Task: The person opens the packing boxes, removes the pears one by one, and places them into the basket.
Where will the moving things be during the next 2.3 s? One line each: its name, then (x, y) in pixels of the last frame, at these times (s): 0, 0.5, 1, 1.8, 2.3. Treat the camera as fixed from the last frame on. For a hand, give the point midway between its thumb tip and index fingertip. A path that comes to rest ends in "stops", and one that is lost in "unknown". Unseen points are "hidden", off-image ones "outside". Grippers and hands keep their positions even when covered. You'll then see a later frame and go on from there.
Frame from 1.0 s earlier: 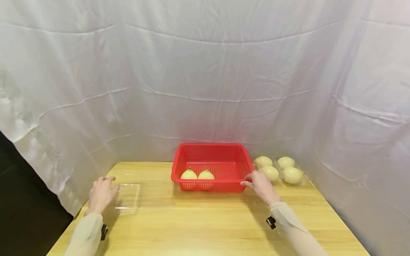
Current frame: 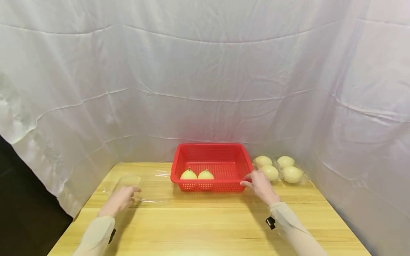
clear plastic clamshell box: (140, 187) (140, 175) (139, 171) stops
left hand: (139, 196) (136, 183) (135, 180) (134, 178) unknown

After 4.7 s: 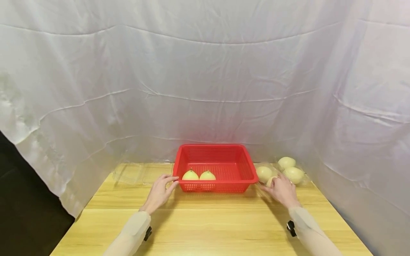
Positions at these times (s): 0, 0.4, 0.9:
right hand: (267, 189) (279, 198) unknown

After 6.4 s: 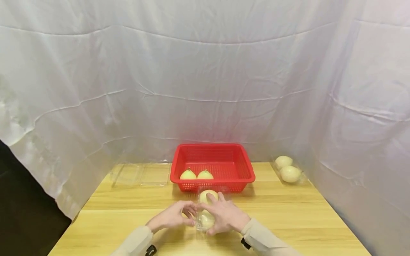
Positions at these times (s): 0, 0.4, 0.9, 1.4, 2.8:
left hand: (198, 219) (198, 223) (200, 227) (199, 226) unknown

